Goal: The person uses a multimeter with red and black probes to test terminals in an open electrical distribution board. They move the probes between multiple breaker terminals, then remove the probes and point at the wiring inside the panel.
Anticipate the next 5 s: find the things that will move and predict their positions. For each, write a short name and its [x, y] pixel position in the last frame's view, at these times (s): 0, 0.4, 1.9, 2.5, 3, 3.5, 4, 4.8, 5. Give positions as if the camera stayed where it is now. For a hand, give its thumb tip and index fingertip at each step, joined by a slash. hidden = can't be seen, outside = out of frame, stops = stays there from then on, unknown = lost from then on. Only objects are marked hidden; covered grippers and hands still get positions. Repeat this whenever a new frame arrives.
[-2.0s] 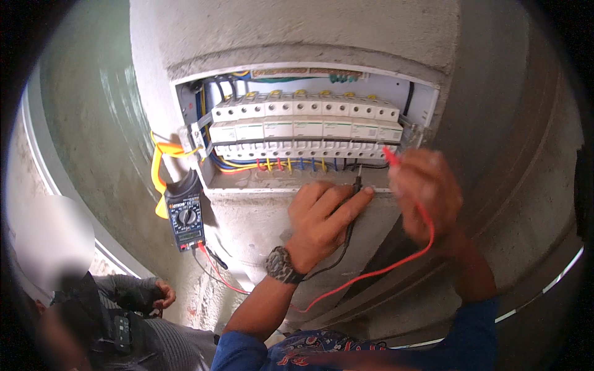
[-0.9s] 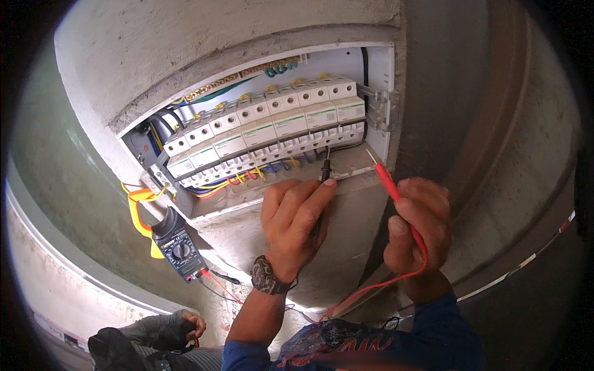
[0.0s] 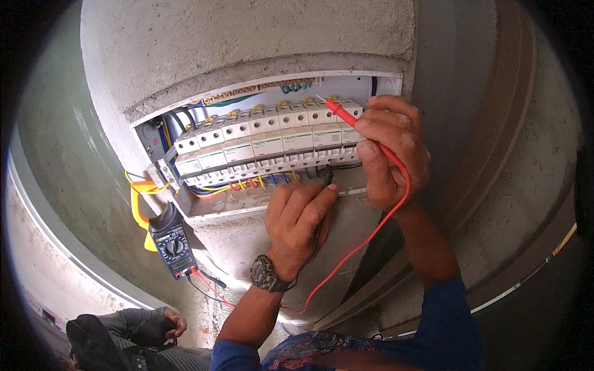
red test probe: [358, 125] [357, 110] [358, 102] [360, 103] [374, 88] [373, 91] [357, 105] stops
black test probe: [326, 190] [325, 190] [326, 191] [326, 195] [346, 188] [353, 186] [341, 195] [321, 204] [321, 201]
left hand: [326, 200]/[333, 190] [321, 201]/[330, 190] [325, 201]/[333, 187] [329, 203]/[332, 192] [343, 199]/[346, 183] [349, 201]/[356, 180] [331, 200]/[350, 183] [325, 204]/[333, 194] [324, 199]/[331, 190]
right hand: [357, 142]/[360, 126] [354, 121]/[358, 109] [353, 108]/[356, 98] [358, 108]/[359, 95] [380, 95]/[370, 82] [374, 94]/[373, 78] [355, 106]/[353, 96] stops

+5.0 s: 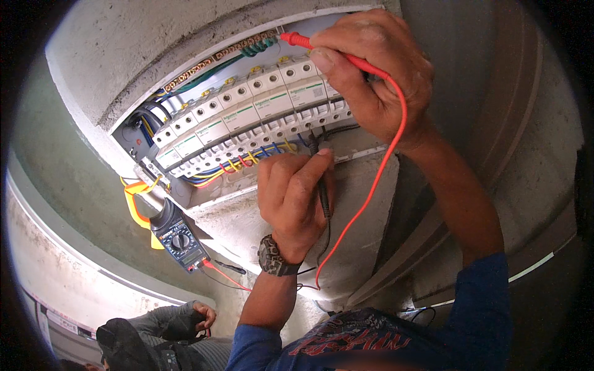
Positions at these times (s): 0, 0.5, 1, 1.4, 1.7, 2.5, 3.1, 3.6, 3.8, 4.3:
red test probe: [332, 52] [340, 45] [357, 26] [341, 41] stops
black test probe: [319, 170] [326, 161] [330, 152] [326, 168] [318, 175] [311, 168] [307, 170] [305, 179] [291, 181] [296, 172]
left hand: [324, 168]/[327, 156] [325, 171]/[332, 150] [332, 164]/[331, 147] [331, 165]/[331, 156] [326, 173]/[325, 162] [315, 161]/[316, 150] [314, 163]/[312, 152] [312, 171]/[310, 164] [299, 173]/[294, 164] [301, 166]/[297, 152]
right hand: [322, 53]/[322, 44] [344, 49]/[334, 34] [366, 31]/[356, 20] [344, 44]/[338, 30] [346, 42]/[335, 26] [346, 42]/[336, 26] [348, 41]/[338, 25] stops

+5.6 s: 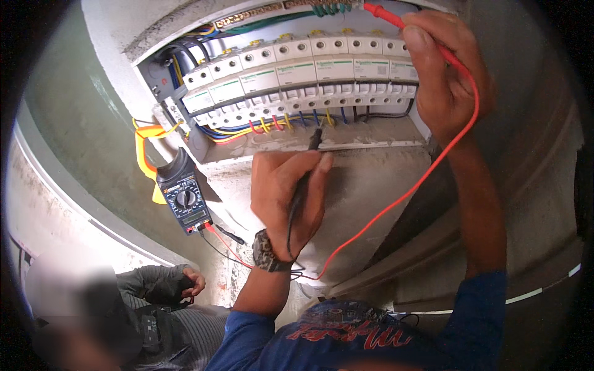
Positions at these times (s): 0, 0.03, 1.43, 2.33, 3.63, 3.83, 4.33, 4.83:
red test probe: [412, 32] [412, 31] hidden [420, 28] [425, 26] [412, 29] [410, 29] [414, 25]
black test probe: [308, 161] [305, 167] [319, 147] [294, 157] [313, 152] [299, 152] stops
left hand: [322, 161]/[316, 154] [318, 165]/[313, 156] [319, 151]/[325, 141] [301, 165]/[301, 153] [308, 158]/[310, 142] [303, 159]/[306, 143] [307, 158]/[309, 147] [306, 158]/[307, 142]

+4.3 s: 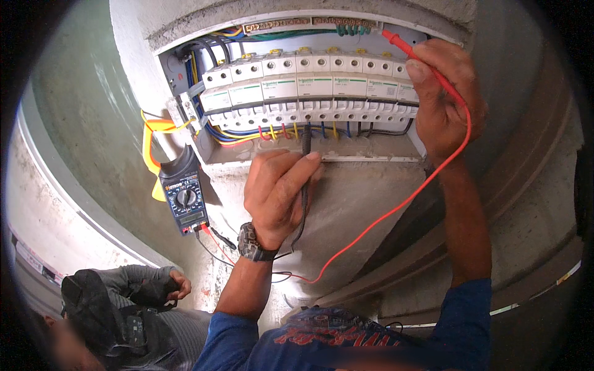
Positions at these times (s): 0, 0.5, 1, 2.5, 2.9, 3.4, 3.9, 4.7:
black test probe: [305, 161] [305, 158] [308, 158] [289, 160] [297, 154] [292, 157] [272, 162] [279, 159]
left hand: [310, 167]/[316, 157] [310, 168]/[315, 153] [313, 164]/[320, 152] [295, 168]/[294, 156] [305, 163]/[302, 150] [301, 161]/[301, 149] [282, 164]/[277, 153] [285, 161]/[282, 147]
right hand: [409, 63]/[418, 50] [413, 60]/[422, 48] [412, 62]/[425, 53] [416, 62]/[421, 49] [423, 56]/[423, 41] stops

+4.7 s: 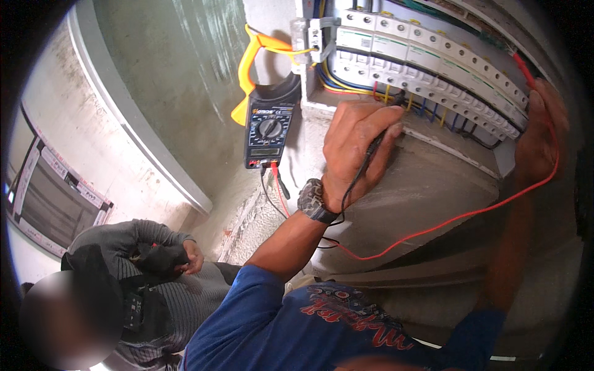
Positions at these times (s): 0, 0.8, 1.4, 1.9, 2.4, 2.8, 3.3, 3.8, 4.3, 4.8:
black test probe: [387, 122] [382, 121] [369, 113] [371, 111] [352, 110] [362, 113] [359, 112] [340, 108] [345, 109] [355, 114]
left hand: [391, 126]/[397, 111] [387, 126]/[392, 112] [375, 117]/[377, 108] [376, 118]/[380, 102] [354, 115]/[358, 102] [371, 113]/[373, 98] [369, 114]/[371, 97] [347, 115]/[350, 101] [350, 113]/[350, 98] [362, 113]/[363, 100]
right hand: [530, 90]/[531, 76] [531, 93]/[537, 84] [532, 92]/[539, 83] [534, 93]/[541, 84] [534, 93]/[540, 84] [540, 93]/[539, 79] [538, 95]/[541, 81] [535, 96]/[542, 87] stops

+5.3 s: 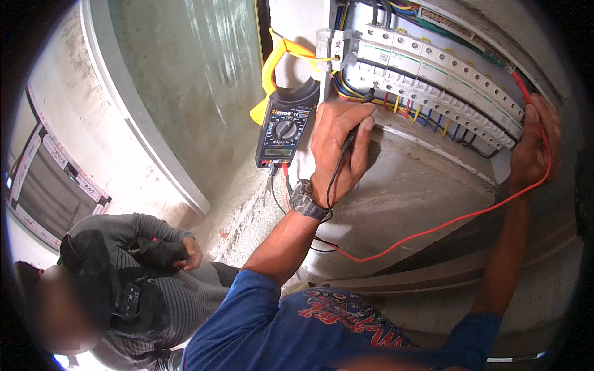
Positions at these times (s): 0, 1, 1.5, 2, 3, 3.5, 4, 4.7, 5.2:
red test probe: [527, 98] [528, 98] [529, 106] [342, 244] [342, 155] [344, 80] [345, 82] [357, 64] [393, 76]
black test probe: [359, 119] [344, 114] [334, 121] [319, 243] [345, 167] [346, 75] [345, 77] [352, 62] [392, 69]
clamp multimeter with yellow jaws: [288, 114] [288, 114] [288, 114] [288, 114] [288, 112] [285, 111] [264, 105] [267, 91] [265, 105]
left hand: [366, 121]/[369, 108] [350, 113]/[351, 102] [339, 126]/[339, 111] [316, 255]/[324, 251] [286, 156]/[286, 115] [295, 150]/[301, 119] [274, 141]/[281, 122] [268, 125]/[283, 112] [259, 138]/[272, 120]
right hand: [528, 107]/[532, 97] [527, 107]/[532, 98] [535, 124]/[534, 103] [337, 253]/[333, 246] [308, 135]/[318, 120] [330, 75]/[334, 62] [330, 73]/[341, 62] [354, 63]/[354, 53] [362, 72]/[372, 53]

